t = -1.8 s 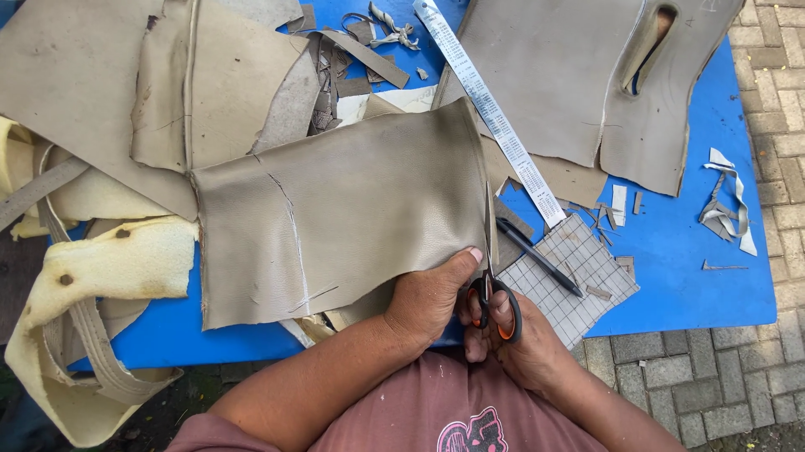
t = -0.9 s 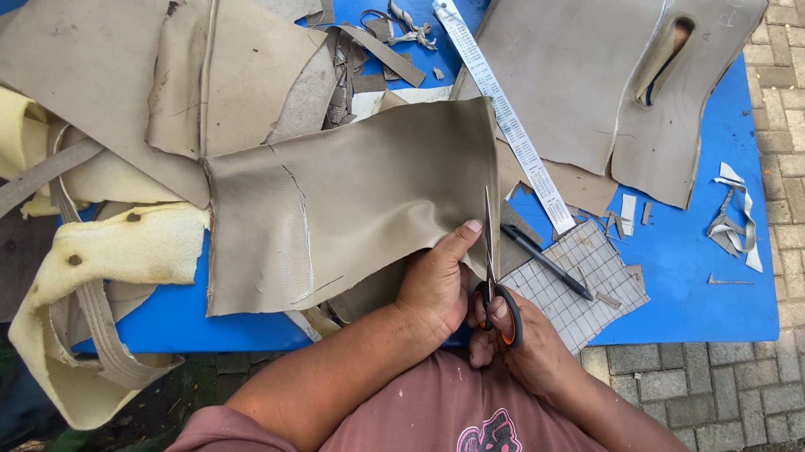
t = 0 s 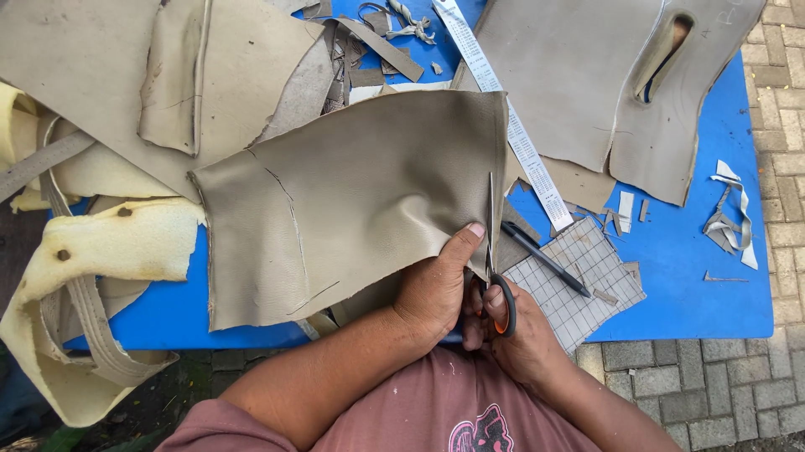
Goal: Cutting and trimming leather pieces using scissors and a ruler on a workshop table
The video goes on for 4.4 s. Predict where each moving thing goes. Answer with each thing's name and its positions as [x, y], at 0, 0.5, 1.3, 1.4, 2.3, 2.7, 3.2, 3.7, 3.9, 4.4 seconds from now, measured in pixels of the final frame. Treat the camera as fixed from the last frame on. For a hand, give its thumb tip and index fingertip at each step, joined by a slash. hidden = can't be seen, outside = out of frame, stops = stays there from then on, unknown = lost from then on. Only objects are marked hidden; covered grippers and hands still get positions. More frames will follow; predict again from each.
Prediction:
taupe leather panel with marked line: [355, 201] [353, 200] [381, 228] [412, 215] [407, 259] [408, 258] [410, 261] [413, 256] [412, 257] [414, 262]
scissors with black and orange handles: [492, 270] [494, 263] [531, 243] [529, 239] [532, 266] [528, 252] [529, 247] [529, 239] [527, 242] [511, 239]
left hand: [480, 227]/[476, 281] [479, 231]/[474, 277] [489, 439]/[502, 389] [472, 271]/[456, 173] [469, 199]/[465, 180] [468, 189]/[468, 173] [477, 191]/[479, 172] [481, 188]/[483, 170] [481, 188]/[483, 167] [470, 199]/[473, 179]
right hand: [494, 290]/[475, 309] [491, 293]/[484, 300] [529, 277]/[531, 276] [532, 281]/[530, 277] [546, 306]/[527, 295] [535, 291]/[520, 290] [518, 278]/[507, 277] [520, 265]/[501, 258] [514, 267]/[499, 256] [505, 278]/[508, 276]

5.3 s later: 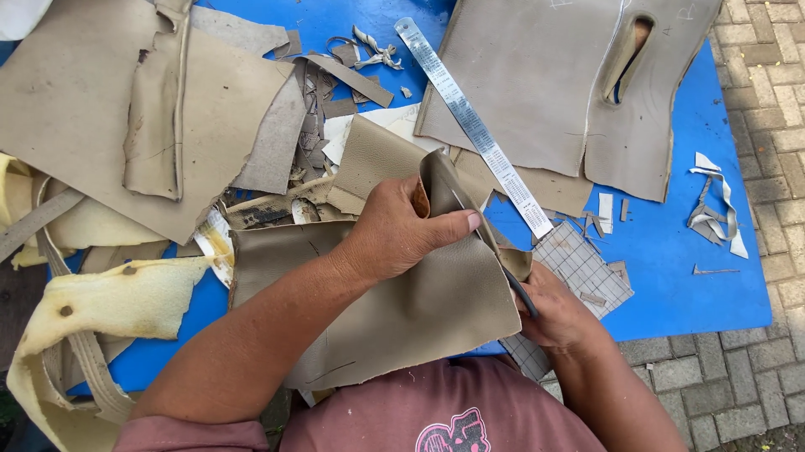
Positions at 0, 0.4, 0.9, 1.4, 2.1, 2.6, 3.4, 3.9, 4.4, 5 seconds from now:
scissors with black and orange handles: [501, 264] [499, 270] [506, 276] [504, 265] [506, 263] [502, 264] [517, 259] [515, 261] [506, 263] [500, 260]
left hand: [462, 220]/[452, 207] [466, 218]/[451, 209] [458, 216]/[448, 220] [460, 210]/[451, 216] [469, 213]/[458, 220] [473, 224]/[467, 223] [454, 203]/[442, 206] [463, 198]/[449, 207] [469, 210]/[456, 219] [469, 212]/[454, 220]
right hand: [496, 291]/[484, 279] [482, 293]/[469, 291] [491, 306]/[484, 302] [498, 300]/[479, 282] [494, 291]/[489, 285] [489, 291]/[489, 288] [514, 288]/[518, 281] [510, 296]/[511, 276] [502, 296]/[507, 280] [484, 290]/[502, 279]

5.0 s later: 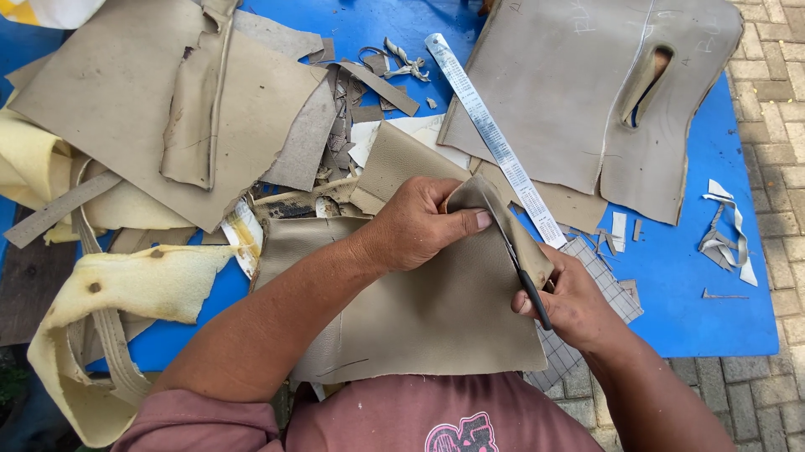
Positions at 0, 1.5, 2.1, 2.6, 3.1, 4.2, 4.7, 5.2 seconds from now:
scissors with black and orange handles: [518, 267] [498, 267] [494, 251] [487, 253] [508, 251] [504, 246] stops
narrow leather strip with orange backing: [528, 249] [528, 249] [511, 205] stops
left hand: [492, 219]/[477, 226] [483, 239]/[481, 232] [496, 223]/[497, 219] [496, 229]/[495, 217] [478, 198]/[467, 196] [494, 219]/[481, 222] [505, 222]/[496, 224] [484, 191]/[481, 211]
right hand: [501, 295]/[519, 286] [515, 289]/[501, 296] [535, 210]/[544, 214] [522, 275]/[497, 269] [526, 295]/[504, 278] [507, 278]/[504, 275] [519, 286]/[503, 275] [505, 283]/[502, 275]

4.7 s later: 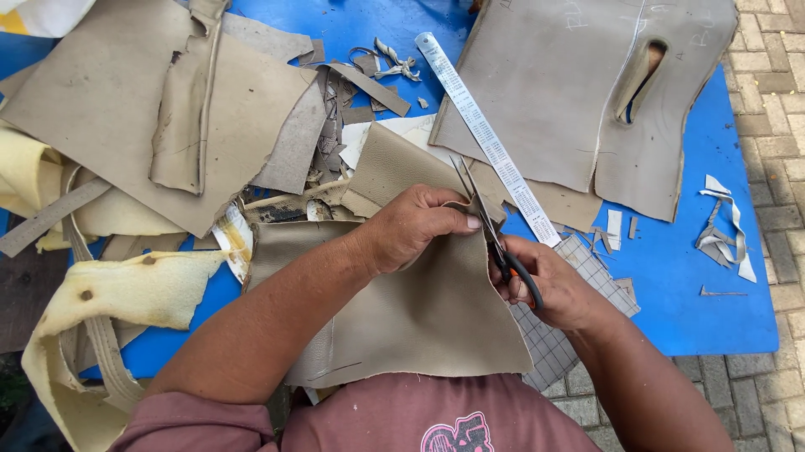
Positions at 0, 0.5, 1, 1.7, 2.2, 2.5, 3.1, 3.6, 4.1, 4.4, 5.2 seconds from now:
taupe leather panel with marked line: [402, 304] [404, 304] [395, 300] [351, 293] [331, 292] [355, 266] [400, 256] [419, 205] [419, 211] [426, 207] [422, 231]
scissors with black and orange handles: [493, 241] [493, 239] [484, 233] [508, 203] [480, 218] [550, 90] [559, 164] [615, 121] [533, 276] [537, 248] [593, 216]
narrow leather strip with orange backing: [488, 207] [488, 207] [488, 207] [462, 218] [453, 214] [456, 92] [369, 82] stops
left hand: [492, 221]/[483, 223] [472, 190]/[469, 210] [465, 195]/[461, 209] [383, 169]/[403, 181] [350, 143]/[362, 167] [388, 116]/[389, 136] [427, 163]/[419, 154] [372, 165]/[368, 171] [386, 159]/[376, 157] [418, 129]/[426, 104] [397, 173]/[449, 96]
right hand: [509, 285]/[494, 273] [495, 282]/[493, 273] [487, 271]/[492, 279] [490, 247]/[518, 214] [503, 248]/[503, 209] [510, 146]/[535, 122] [512, 211]/[542, 182] [572, 167]/[594, 147] [519, 316]/[510, 299] [497, 283]/[525, 257] [524, 246]/[557, 228]

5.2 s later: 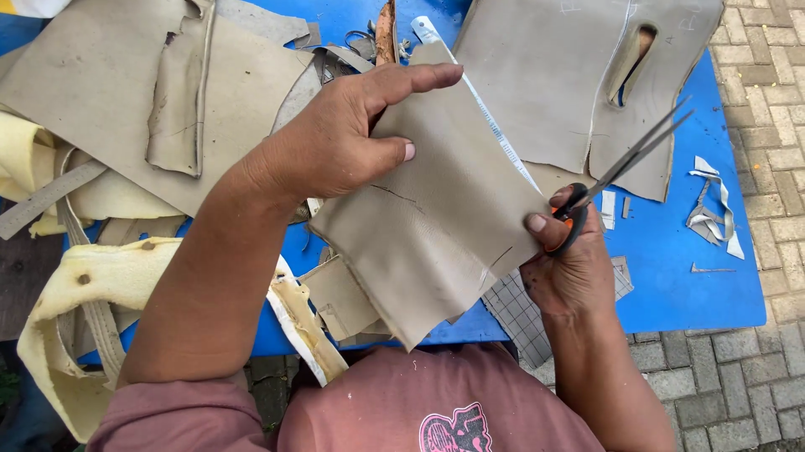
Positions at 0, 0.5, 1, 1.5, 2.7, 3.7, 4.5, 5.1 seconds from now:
taupe leather panel with marked line: [428, 207] [486, 144] [441, 216] [384, 194] [386, 166] [380, 204] [374, 215] [371, 219]
scissors with black and orange handles: [594, 191] [589, 201] [612, 160] [542, 239] [555, 175] [507, 196] [532, 273] [527, 275]
left hand: [405, 147]/[456, 69] [372, 72]/[376, 43] [428, 295]/[421, 189] [425, 130]/[421, 118] [405, 91]/[401, 94] [445, 79]/[430, 82] [423, 96]/[406, 99] [432, 104]/[412, 107]
right hand: [527, 223]/[558, 205] [513, 233]/[548, 166] [536, 186]/[578, 165] [511, 281]/[512, 248] [481, 217]/[500, 178] [462, 218]/[489, 192] [511, 311]/[539, 302] [518, 308]/[552, 302]

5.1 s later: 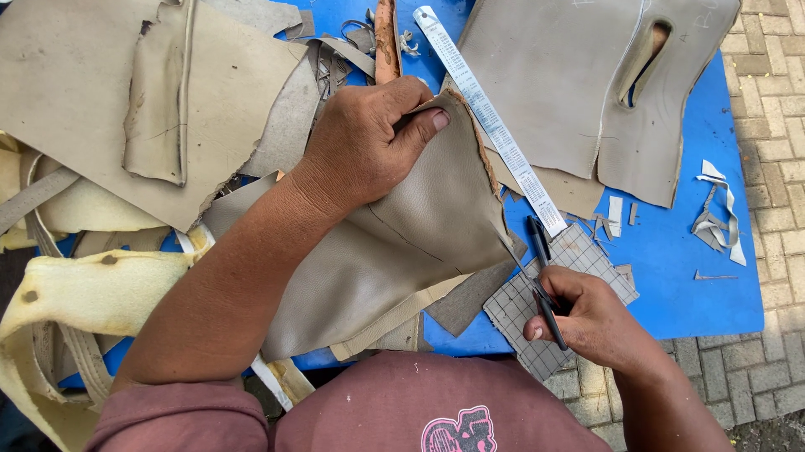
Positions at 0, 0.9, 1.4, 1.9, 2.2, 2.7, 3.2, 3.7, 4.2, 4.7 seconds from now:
taupe leather panel with marked line: [375, 239] [380, 240] [382, 238] [386, 242] [388, 243] [390, 245] [393, 251] stops
scissors with black and orange handles: [533, 289] [534, 278] [534, 276] [530, 277] [532, 272] [531, 270] [533, 272] [530, 276] [531, 271] [531, 269]
left hand: [442, 116]/[419, 118] [447, 115]/[425, 123] [448, 114]/[424, 123] [457, 124]/[438, 126] [461, 128]/[446, 128] [464, 130]/[446, 131] [471, 136]/[453, 135] [472, 139]/[457, 137] [476, 140]/[461, 138] [480, 141]/[464, 142]
right hand: [525, 325]/[558, 316] [529, 318]/[553, 309] [537, 320]/[552, 308] [541, 321]/[545, 309] [542, 315]/[536, 305] [538, 312]/[530, 299] [539, 313]/[528, 301] [533, 312]/[530, 301] [534, 309]/[528, 299] [533, 304]/[523, 293]

